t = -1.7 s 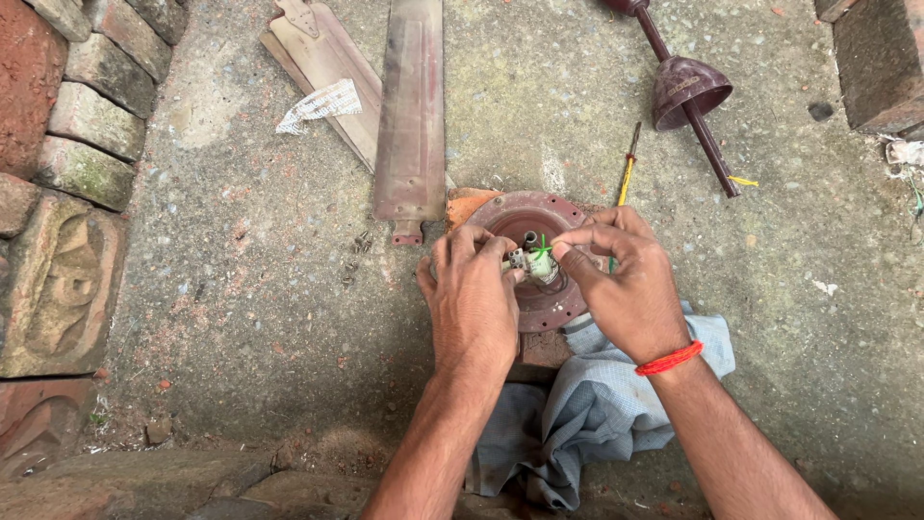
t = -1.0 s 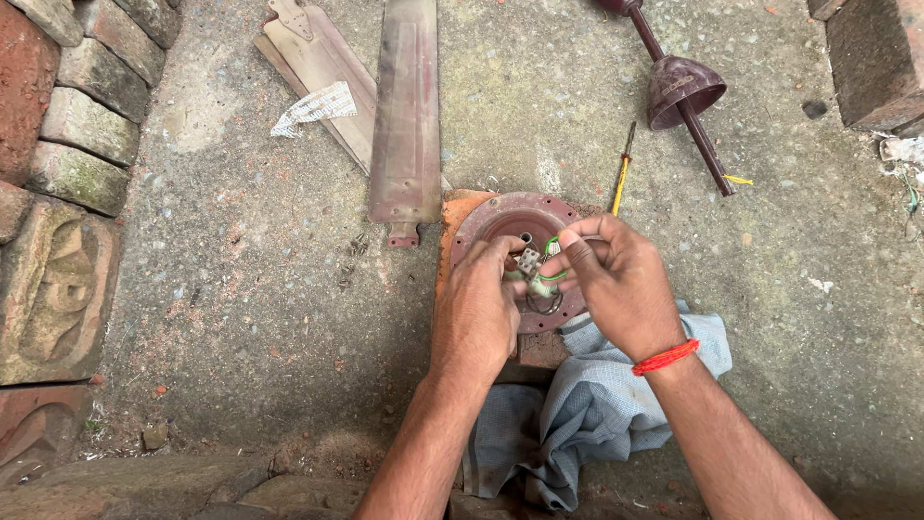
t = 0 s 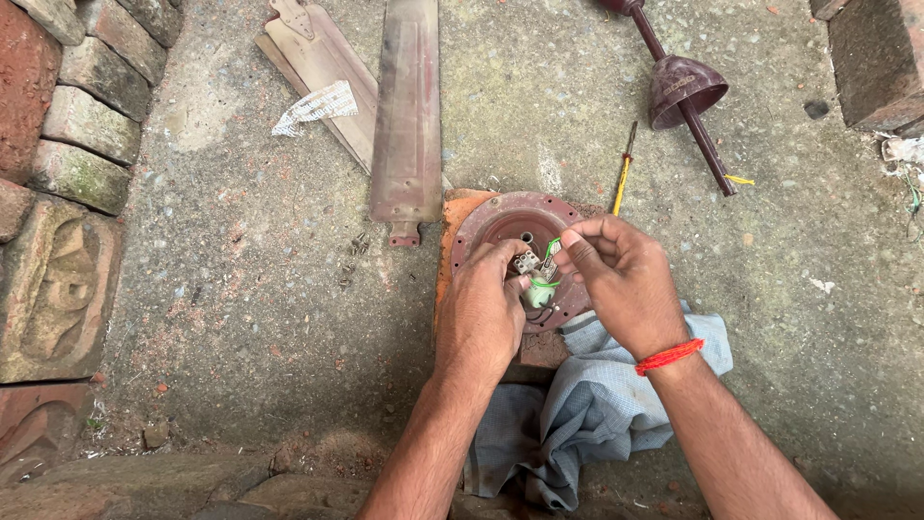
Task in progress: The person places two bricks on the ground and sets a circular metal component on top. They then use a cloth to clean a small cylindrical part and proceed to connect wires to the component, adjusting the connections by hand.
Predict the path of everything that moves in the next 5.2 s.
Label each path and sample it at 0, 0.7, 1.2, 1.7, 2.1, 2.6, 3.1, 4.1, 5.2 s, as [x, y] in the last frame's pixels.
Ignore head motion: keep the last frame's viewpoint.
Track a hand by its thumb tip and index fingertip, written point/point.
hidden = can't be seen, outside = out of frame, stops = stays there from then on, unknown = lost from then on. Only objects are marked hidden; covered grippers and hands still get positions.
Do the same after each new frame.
pale green cylindrical capacitor with wires: [539, 290] [529, 279] [520, 259] [523, 247] [508, 238] [508, 235] [512, 230] hidden [521, 281]
light blue cloth: [598, 404] [598, 404] [598, 404] [598, 404] [598, 404] [612, 394] [607, 333] [592, 323] [615, 353]
round maroon fan motor housing: [524, 261] [524, 261] [524, 261] [524, 261] [524, 261] [524, 261] [536, 253] [533, 256] [544, 259]
left hand: [526, 279]/[523, 247] [504, 253]/[502, 247] [483, 240]/[476, 232] [498, 264]/[471, 236] [508, 259]/[441, 216] [512, 282]/[478, 193] [535, 269]/[537, 201] [526, 244]/[527, 217] [507, 267]/[558, 226]
right hand: [569, 237]/[562, 240] [541, 265]/[534, 250] [534, 279]/[529, 257] [590, 238]/[585, 199] [588, 265]/[579, 224] [591, 319]/[589, 303] [541, 309]/[564, 247] [592, 285]/[575, 252] [630, 293]/[596, 288]

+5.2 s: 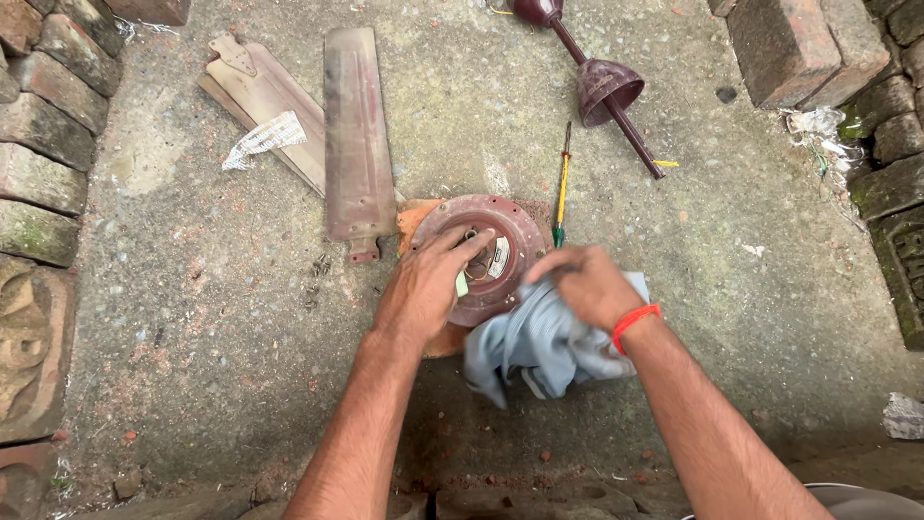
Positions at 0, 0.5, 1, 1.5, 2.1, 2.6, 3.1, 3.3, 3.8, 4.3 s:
pale green cylindrical capacitor with wires: [461, 283] [472, 291] [488, 286] [482, 283] [464, 287] [447, 271] [455, 276] [458, 275] [451, 273] [428, 248]
light blue cloth: [549, 337] [553, 336] [542, 330] [551, 326] [550, 325] [563, 343] stops
left hand: [447, 272]/[487, 229] [459, 267]/[477, 231] [476, 248]/[463, 245] [481, 248]/[458, 249] [451, 259]/[450, 227] [448, 273]/[431, 241] [437, 261]/[435, 264] [442, 258]/[439, 264] [431, 260]/[436, 276] [414, 227]/[404, 241]
right hand: [560, 283]/[531, 282] [500, 336]/[496, 312] [561, 270]/[557, 255] [516, 305]/[512, 259] [505, 304]/[479, 262] [584, 312]/[576, 307] [478, 300]/[479, 287] [470, 298]/[473, 279] [494, 295]/[493, 295] [496, 285]/[489, 280]

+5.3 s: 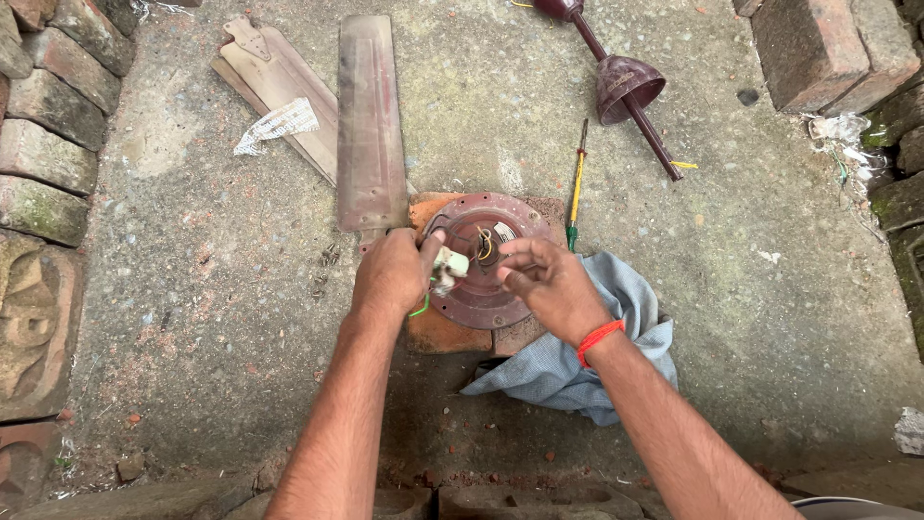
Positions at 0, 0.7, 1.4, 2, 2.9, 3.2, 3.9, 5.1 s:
pale green cylindrical capacitor with wires: [450, 263] [442, 260] [432, 243] [436, 229] [441, 233] [435, 228] [432, 233] [483, 222]
left hand: [439, 234]/[429, 264] [436, 237]/[439, 245] [435, 234]/[430, 229] [419, 219]/[428, 218] [434, 223]/[423, 215] [426, 227]/[417, 203] [406, 220]/[420, 207] [503, 256]/[453, 204]
right hand: [503, 279]/[501, 255] [474, 287]/[465, 228] [466, 267]/[461, 246] [464, 268]/[454, 252] [461, 270]/[454, 249] [461, 268]/[454, 236] [468, 269]/[459, 230] [502, 232]/[492, 212]

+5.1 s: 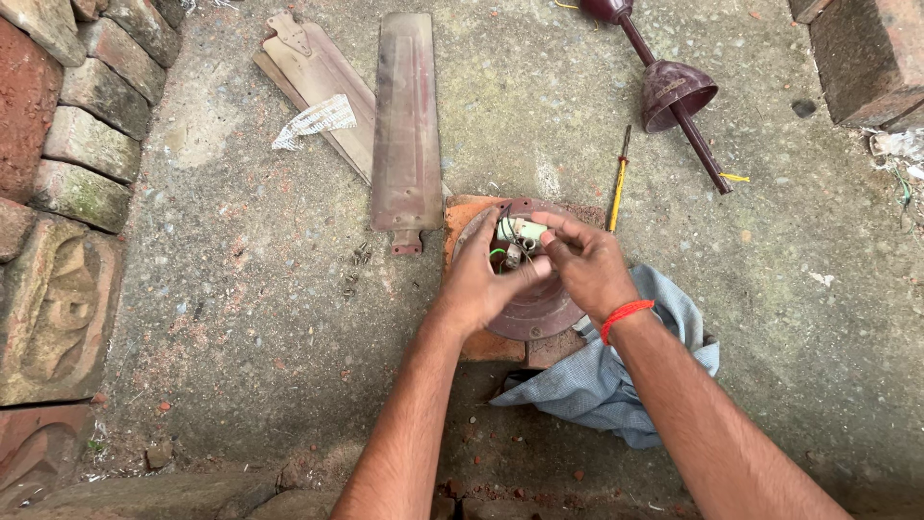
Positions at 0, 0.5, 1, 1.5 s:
left hand: [543, 266]/[492, 210] [513, 265]/[507, 237] [519, 276]/[508, 246] [525, 264]/[509, 244]
right hand: [542, 241]/[532, 220] [549, 242]/[533, 219] [540, 272]/[530, 219] [541, 271]/[526, 217]

